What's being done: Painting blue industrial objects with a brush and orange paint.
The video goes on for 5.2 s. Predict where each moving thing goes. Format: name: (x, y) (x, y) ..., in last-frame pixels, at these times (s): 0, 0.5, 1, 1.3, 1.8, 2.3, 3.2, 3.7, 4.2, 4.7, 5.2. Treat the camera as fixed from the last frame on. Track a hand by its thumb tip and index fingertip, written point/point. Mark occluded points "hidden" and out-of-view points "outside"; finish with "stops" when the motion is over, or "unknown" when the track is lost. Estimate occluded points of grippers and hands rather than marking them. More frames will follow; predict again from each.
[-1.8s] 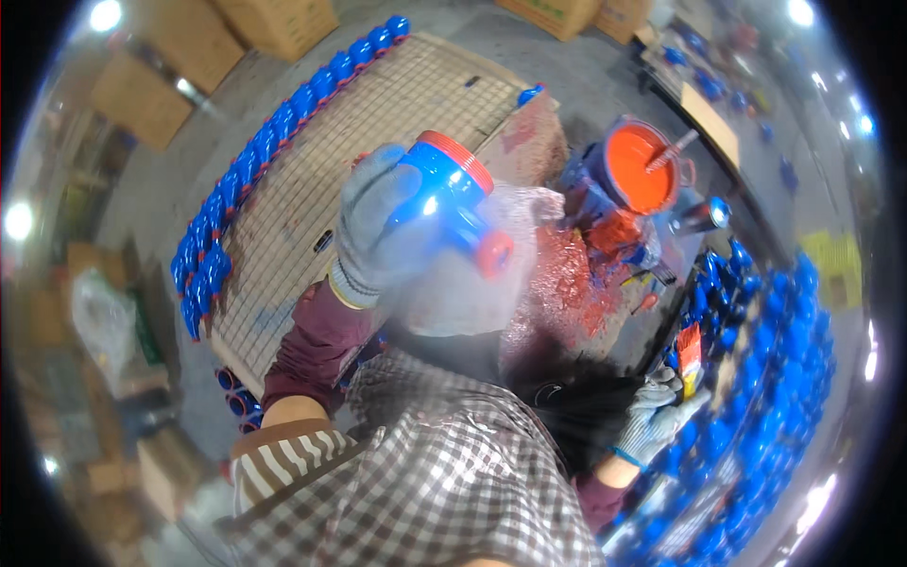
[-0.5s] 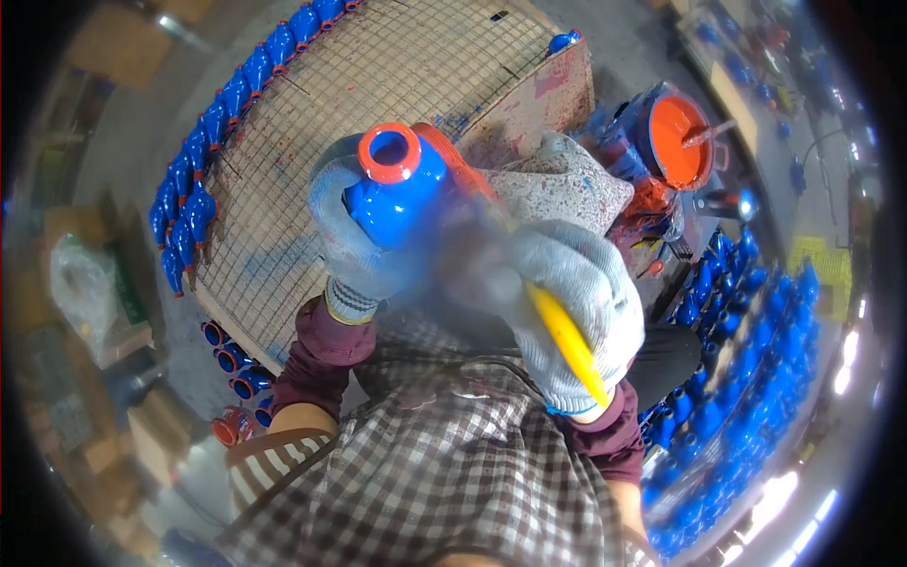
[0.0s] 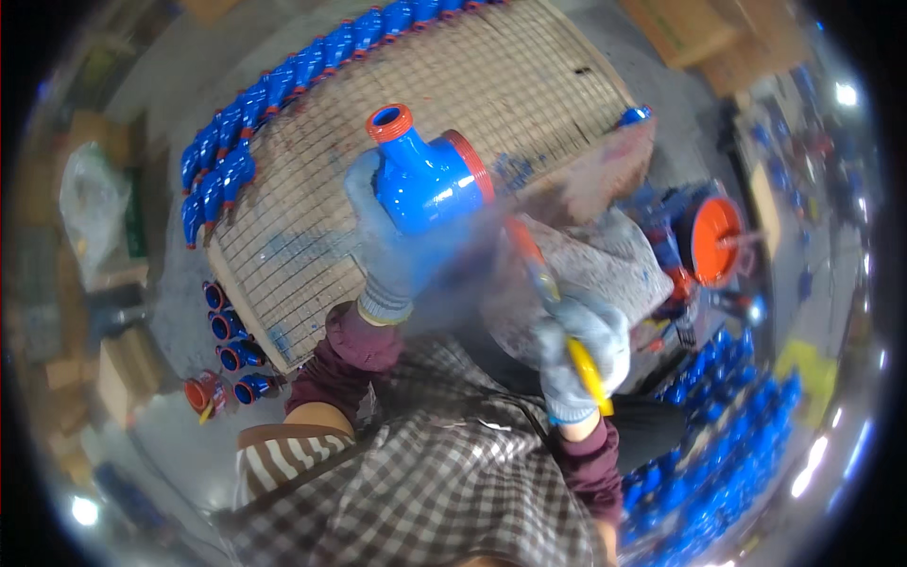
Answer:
yellow-handled paintbrush: (558, 315) (708, 338) (689, 401) (678, 524) (720, 493) (704, 565) (709, 357) (711, 297) (706, 366) (727, 415) (691, 462)
blue metal valve housing: (428, 181) (280, 158) hidden hidden hidden hidden (287, 151) stops
blue metal valve housing: hidden hidden hidden (698, 535) (708, 508) (689, 536) (678, 328) (684, 287) (676, 322) (664, 420) (677, 384)
left hand: (463, 217)/(377, 150) (289, 156)/(261, 144) (491, 236)/(487, 211) (482, 243)/(485, 218) (402, 186)/(401, 162) (612, 240)/(615, 211) (666, 265)/(676, 308) (657, 232)/(671, 262) (656, 291)/(654, 281) (623, 416)/(661, 404) (654, 400)/(673, 354)
right hand: (533, 322)/(559, 312) (712, 342)/(698, 351) (655, 441)/(678, 437) (680, 519)/(690, 513) (703, 491)/(710, 487) (703, 533)/(711, 546) (722, 375)/(715, 349) (716, 291)/(710, 290) (719, 376)/(711, 358) (725, 394)/(726, 395) (684, 442)/(700, 448)

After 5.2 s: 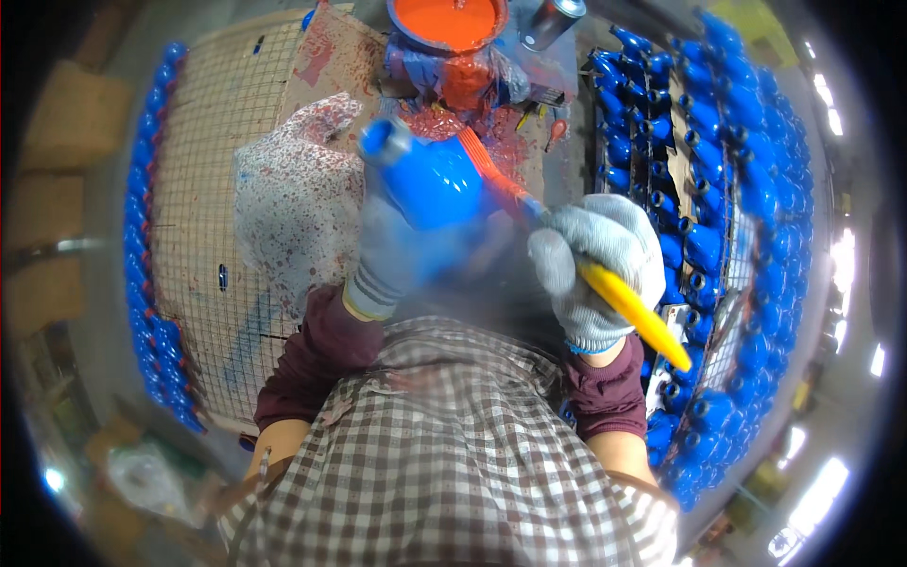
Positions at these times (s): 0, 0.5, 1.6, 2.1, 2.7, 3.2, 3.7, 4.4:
yellow-handled paintbrush: (570, 249) (578, 225) (545, 116) (544, 152) (608, 125) (540, 106) (594, 190) (507, 143)
blue metal valve housing: (431, 191) (423, 209) (459, 220) (441, 242) (475, 212) (488, 232) (474, 222) (439, 280)
left hand: (477, 216)/(439, 157) (357, 188)/(427, 187) (463, 246)/(456, 162) (420, 224)/(428, 194) (431, 184)/(469, 157) (462, 254)/(503, 209) (472, 259)/(485, 182) (444, 229)/(454, 209)
right hand: (528, 235)/(553, 222) (564, 234)/(582, 215) (503, 115)/(524, 109) (567, 154)/(554, 145) (637, 125)/(618, 115) (507, 111)/(532, 105) (548, 172)/(569, 165) (543, 140)/(516, 121)

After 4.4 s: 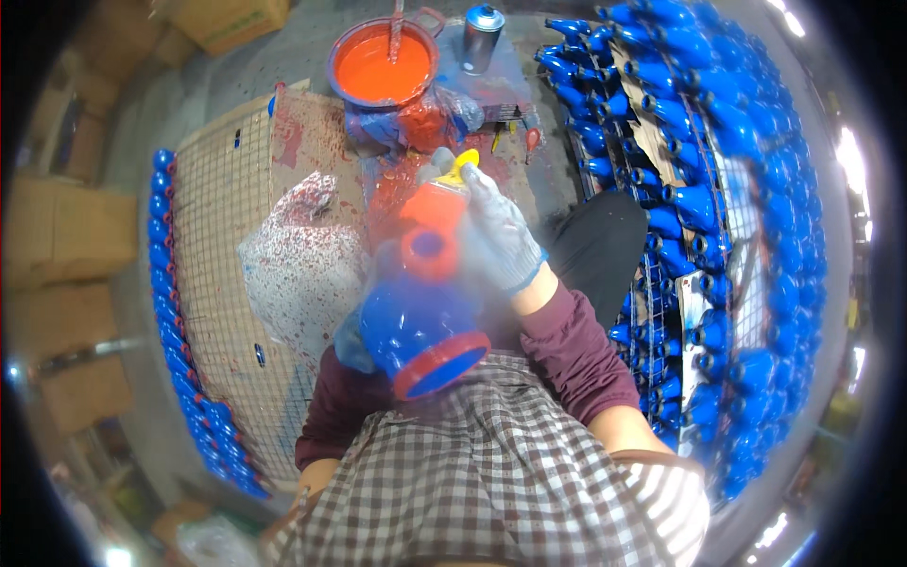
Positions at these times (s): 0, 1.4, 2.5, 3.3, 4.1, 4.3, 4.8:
yellow-handled paintbrush: (448, 184) (550, 138) (644, 138) (784, 166) (482, 85) (476, 87) (451, 83)
blue metal valve housing: (421, 323) (221, 311) hidden hidden (205, 388) stops
blue metal valve housing: hidden hidden (709, 110) (739, 148) (374, 230) (325, 220) (317, 206)
left hand: (419, 276)/(432, 253) (200, 318)/(200, 303) (288, 260)/(281, 253) (210, 340)/(189, 329) (347, 216)/(410, 199) (293, 216)/(370, 181) (270, 226)/(335, 183)
right hand: (479, 170)/(451, 160) (578, 139)/(540, 156) (631, 139)/(629, 122) (747, 142)/(766, 146) (495, 72)/(469, 67) (511, 70)/(479, 73) (452, 72)/(452, 73)

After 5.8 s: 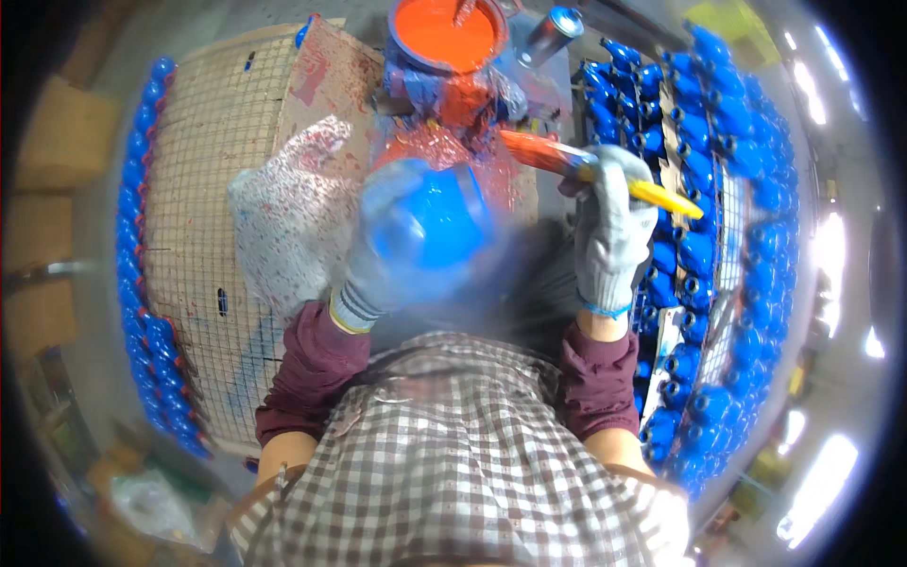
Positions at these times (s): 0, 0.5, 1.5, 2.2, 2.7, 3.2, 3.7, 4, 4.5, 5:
yellow-handled paintbrush: (595, 172) (621, 210) (582, 205) (544, 133) (609, 210) (524, 159) (639, 164) (575, 140) (620, 200) (560, 194)
blue metal valve housing: (432, 220) (517, 295) (432, 239) (505, 270) (476, 265) (511, 286) (530, 274) (525, 276) (510, 271) (494, 291)
left hand: (455, 258)/(412, 178) (513, 313)/(508, 243) (399, 218)/(464, 221) (477, 284)/(488, 209) (473, 272)/(452, 193) (443, 228)/(508, 216) (501, 294)/(507, 205) (476, 290)/(521, 247) (486, 286)/(511, 222) (413, 280)/(462, 223)
right hand: (600, 165)/(597, 148) (578, 185)/(589, 184) (579, 212)/(584, 191) (519, 130)/(534, 132) (584, 196)/(595, 191) (543, 175)/(516, 159) (646, 146)/(634, 139) (549, 138)/(557, 142) (573, 187)/(594, 182) (587, 200)/(569, 176)

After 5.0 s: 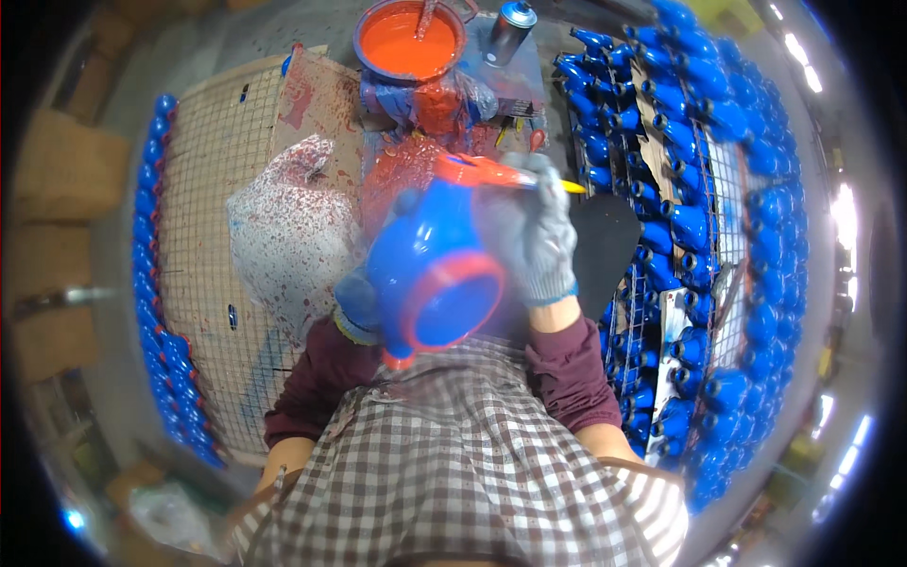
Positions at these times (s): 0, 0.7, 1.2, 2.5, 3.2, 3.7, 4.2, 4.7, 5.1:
yellow-handled paintbrush: (516, 177) (565, 170) (569, 186) (597, 190) (543, 71) (537, 139) (597, 136) (712, 105) (783, 189)
blue metal valve housing: (431, 266) (437, 245) (437, 247) (436, 209) (181, 266) (179, 318) hidden hidden hidden
blue metal valve housing: hidden hidden hidden hidden hidden hidden (664, 66) (728, 126) (726, 161)
left hand: (371, 268)/(424, 217) (432, 296)/(416, 194) (421, 273)/(430, 195) (442, 242)/(397, 182) (215, 258)/(163, 262) (190, 315)/(170, 318) (220, 284)/(212, 272) (202, 321)/(187, 308) (189, 260)/(170, 246)
right hand: (542, 179)/(524, 159) (578, 153)/(568, 156) (533, 178)/(559, 164) (623, 190)/(611, 184) (580, 58)/(539, 81) (560, 124)/(539, 149) (604, 132)/(615, 119) (682, 102)/(702, 94) (754, 168)/(772, 175)

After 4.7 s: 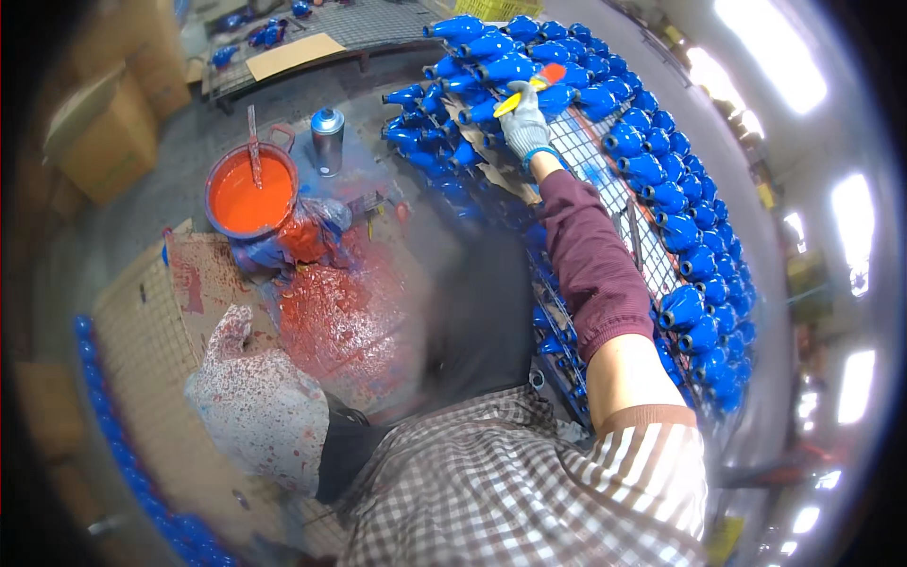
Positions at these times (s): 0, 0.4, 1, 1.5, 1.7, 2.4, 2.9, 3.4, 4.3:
yellow-handled paintbrush: (527, 91) (621, 124) (350, 207) (520, 215) (638, 226) (677, 237) (488, 310) (469, 330) (504, 319)
blue metal valve housing: (550, 99) (556, 142) (346, 328) (273, 331) (278, 321) (310, 355) (336, 394) (354, 403) (317, 390)
large metal drill bit: (633, 234) (633, 234) (633, 234) (633, 234) (638, 228) (661, 203) (431, 377) (427, 399) (441, 375)
left hand: (217, 514)/(198, 509) (177, 469)/(154, 462) (279, 309)/(342, 283) (230, 329)/(277, 309) (237, 318)/(292, 300) (247, 358)/(301, 323) (278, 396)/(307, 341) (290, 399)/(324, 345) (256, 387)/(295, 349)
right hand: (500, 106)/(514, 87) (586, 127)/(604, 121) (336, 214)/(332, 205) (481, 234)/(495, 226) (619, 237)/(622, 225) (647, 245)/(655, 236) (483, 370)/(493, 341) (475, 389)/(480, 358) (484, 380)/(497, 358)

